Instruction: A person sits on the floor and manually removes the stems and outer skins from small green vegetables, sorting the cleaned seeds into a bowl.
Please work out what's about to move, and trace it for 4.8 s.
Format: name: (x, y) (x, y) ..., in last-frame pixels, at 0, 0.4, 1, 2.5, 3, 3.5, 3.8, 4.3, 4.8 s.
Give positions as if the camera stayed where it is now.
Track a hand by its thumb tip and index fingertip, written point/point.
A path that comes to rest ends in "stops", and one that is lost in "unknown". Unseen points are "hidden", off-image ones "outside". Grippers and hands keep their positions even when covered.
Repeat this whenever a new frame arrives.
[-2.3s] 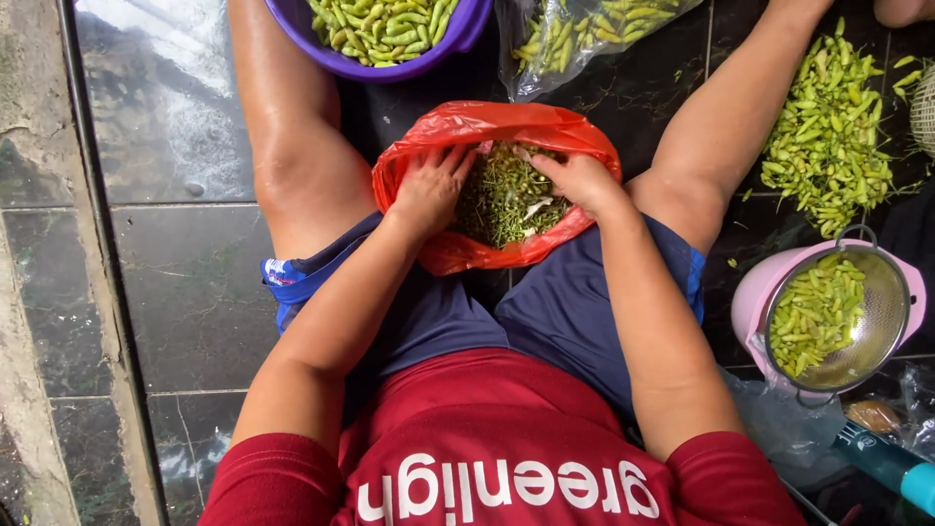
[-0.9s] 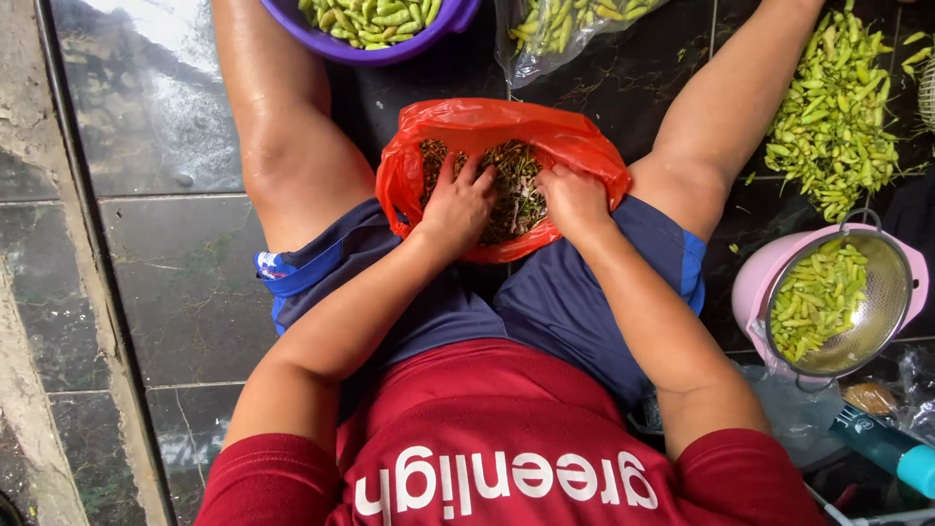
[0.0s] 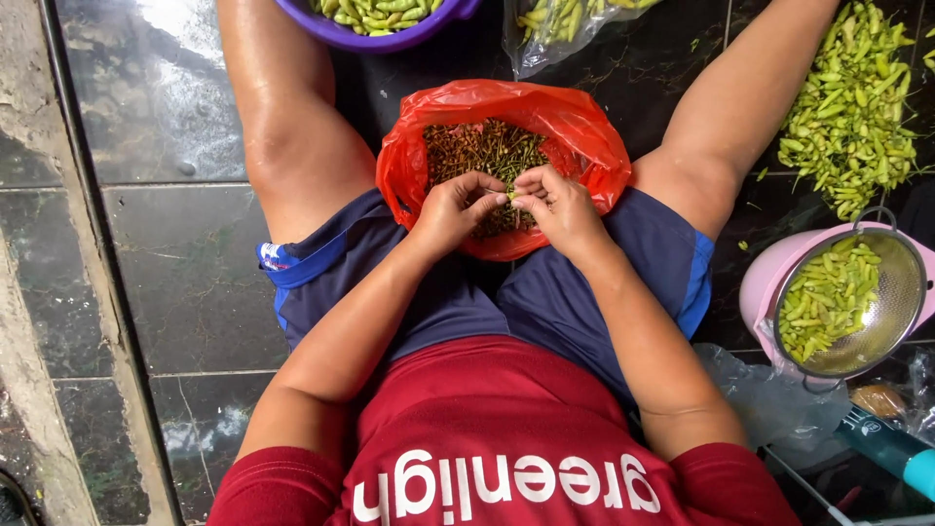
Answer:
clear plastic bag of green chilies: (570, 20) (570, 20) (570, 20) outside (797, 2) (694, 23) (691, 33) (589, 136) (570, 134)
single green chili: (510, 194) (509, 200) (461, 62) hidden hidden hidden hidden hidden hidden
left hand: (505, 199)/(504, 189) (503, 198)/(506, 198) (493, 204)/(490, 203) (586, 80)/(572, 77) outside/(588, 22) (546, 70)/(559, 52) (568, 14)/(581, 2) (524, 124)/(521, 120) (519, 211)/(548, 137)
right hand: (513, 202)/(516, 183) (513, 202)/(508, 194) (475, 62)/(473, 35) (851, 81)/(898, 54) (931, 119)/(934, 98) (770, 38)/(780, 4) (715, 50)/outside (682, 97)/(659, 125) (585, 159)/(573, 147)

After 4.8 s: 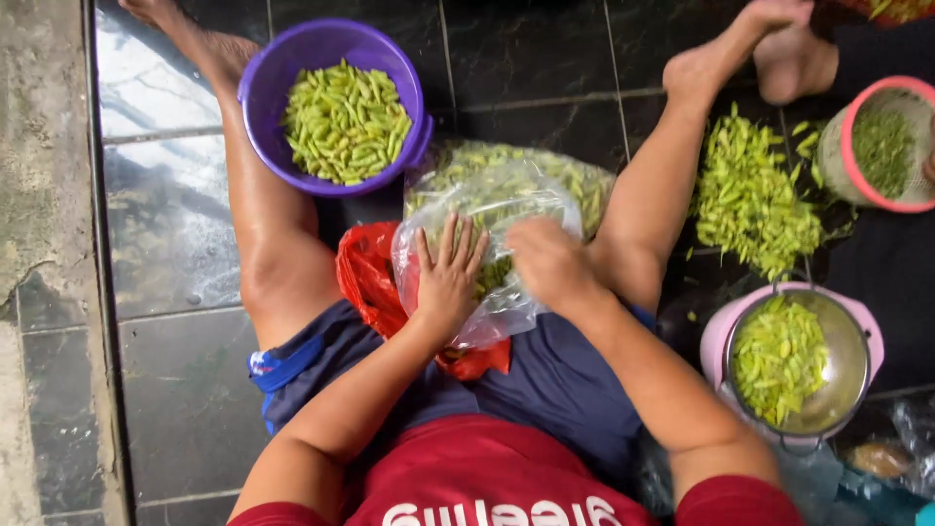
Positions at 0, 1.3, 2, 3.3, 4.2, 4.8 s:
purple bowl of green chilies: (333, 107) (333, 107) (333, 107) (346, 132) (325, 176) (325, 176)
left hand: (474, 296)/(486, 235) (403, 362)/(391, 335) (483, 218)/(485, 191) (388, 211)/(381, 202) (464, 322)/(466, 293) (435, 307)/(429, 287)
right hand: (512, 248)/(500, 240) (443, 334)/(440, 318) (485, 313)/(494, 306) (500, 254)/(502, 236) (424, 309)/(418, 297) (433, 314)/(429, 292)

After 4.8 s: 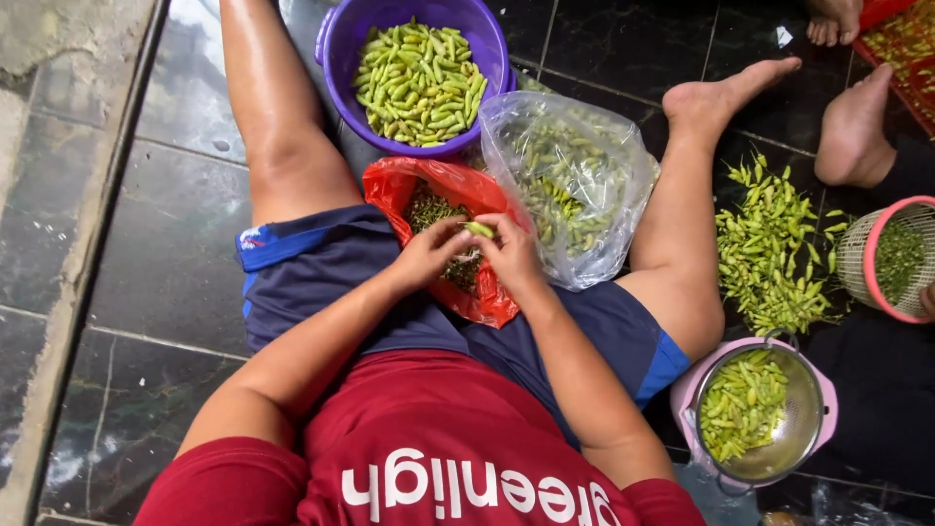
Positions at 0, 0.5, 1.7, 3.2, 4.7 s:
handful of green chilies: (479, 229) (472, 235) (487, 230) (554, 211) (540, 224)
left hand: (470, 236)/(468, 218) (467, 232)/(466, 230) (477, 246)/(475, 247) (467, 237)/(475, 232) (483, 234)/(484, 241)
right hand: (469, 240)/(474, 218) (475, 234)/(475, 222) (479, 235)/(482, 221) (536, 210)/(545, 209) (547, 218)/(545, 214)

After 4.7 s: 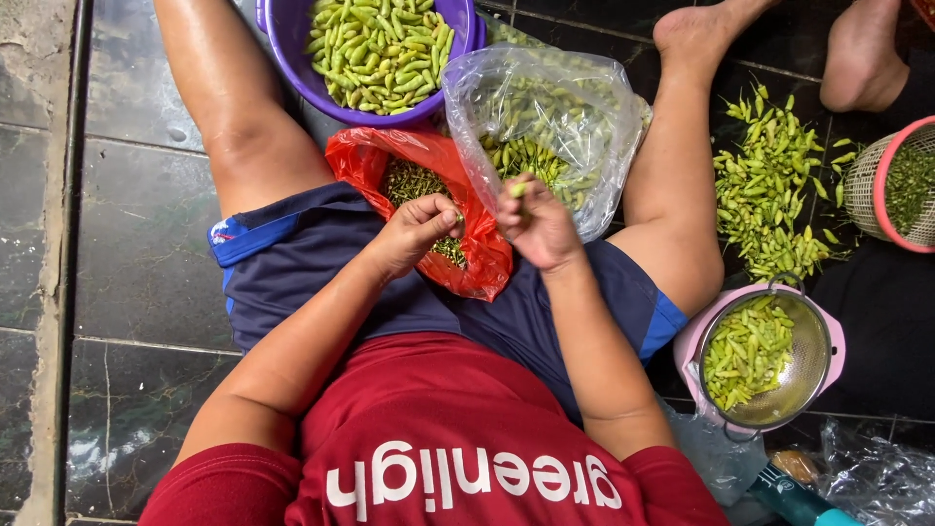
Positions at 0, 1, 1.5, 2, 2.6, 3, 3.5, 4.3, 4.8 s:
handful of green chilies: (519, 194) (511, 175) (495, 213) (539, 186) (524, 170) (510, 206) (499, 201) (535, 162) (541, 165)
left hand: (459, 212)/(461, 219) (482, 193)/(488, 197) (480, 218)/(477, 221) (439, 266)/(438, 245) (465, 277)/(458, 268) (482, 194)/(467, 189) (474, 180)/(472, 193) (456, 224)/(452, 217) (474, 196)/(471, 192)
right hand: (526, 187)/(523, 183) (507, 183)/(507, 176) (493, 191)/(486, 200) (538, 159)/(537, 150) (503, 167)/(510, 159) (487, 202)/(490, 188) (496, 187)/(495, 187) (521, 154)/(515, 147) (525, 154)/(528, 151)

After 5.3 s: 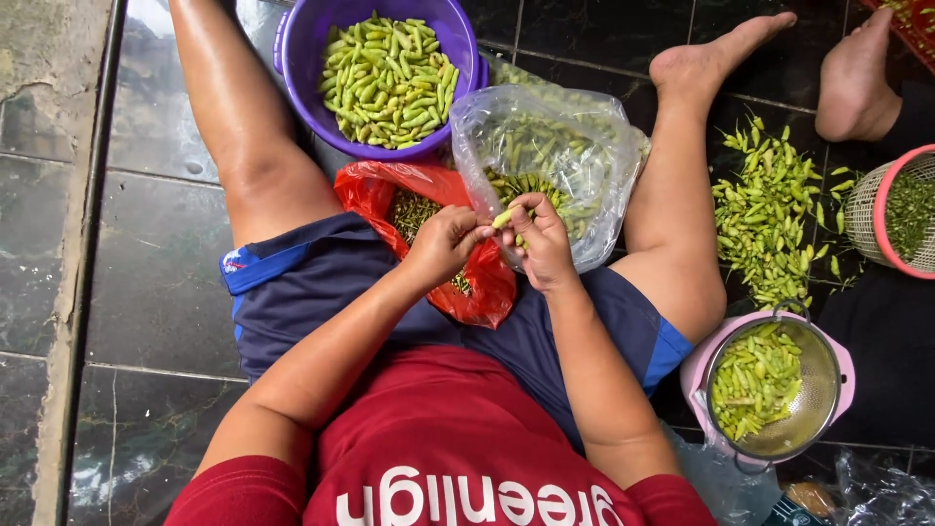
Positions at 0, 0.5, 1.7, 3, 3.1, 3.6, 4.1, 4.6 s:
handful of green chilies: (508, 224) (558, 207) (514, 231) (504, 201) (503, 200) (505, 215) (501, 232) (543, 213)
left hand: (492, 230)/(483, 238) (490, 263)/(475, 262) (484, 211)/(481, 217) (474, 245)/(468, 243) (476, 243)/(473, 241) (480, 207)/(484, 199) (490, 224)/(490, 227) (446, 266)/(444, 249)
right hand: (515, 206)/(513, 205) (574, 184)/(569, 184) (497, 220)/(499, 215) (495, 204)/(502, 194) (493, 202)/(502, 194) (488, 213)/(491, 210) (503, 216)/(494, 216) (533, 194)/(529, 191)

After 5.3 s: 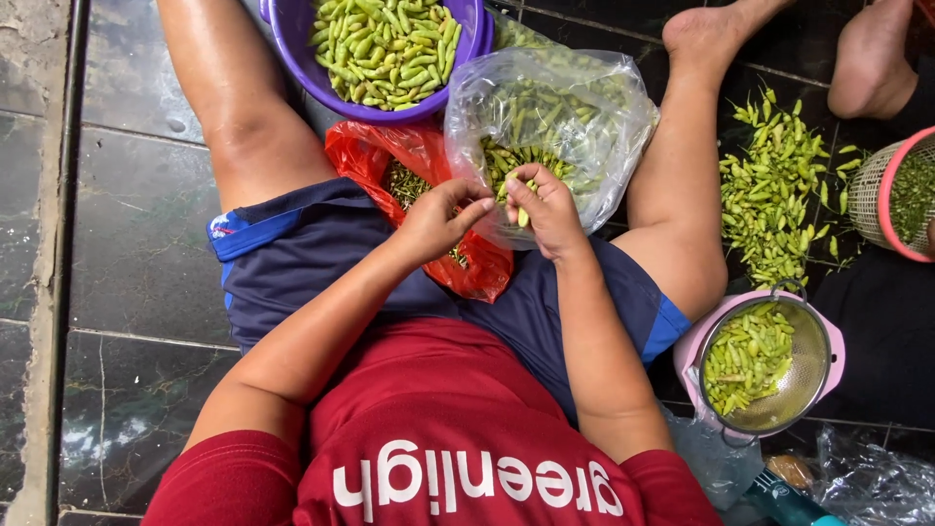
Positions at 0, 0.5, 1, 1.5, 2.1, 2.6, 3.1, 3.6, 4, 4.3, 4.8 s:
handful of green chilies: (524, 202) (513, 210) (546, 171) (543, 175) (520, 208) (549, 176) (525, 170) (509, 192) (505, 202) (522, 197) hidden
left hand: (492, 201)/(490, 199) (496, 213)/(492, 211) (463, 218)/(459, 214) (475, 206)/(470, 204) (500, 203)/(501, 206) (456, 234)/(450, 229) (485, 217)/(493, 202) (488, 194)/(485, 192) (484, 204)/(485, 201) (488, 218)/(488, 218) (443, 233)/(440, 218)
right hand: (509, 180)/(509, 176) (509, 183)/(501, 184) (534, 164)/(529, 158) (522, 173)/(529, 166) (518, 181)/(510, 179) (541, 153)/(547, 145) (506, 169)/(516, 162) (503, 174)/(502, 172) (501, 180)/(498, 181) (517, 175)/(511, 184) (494, 162)/(492, 151)

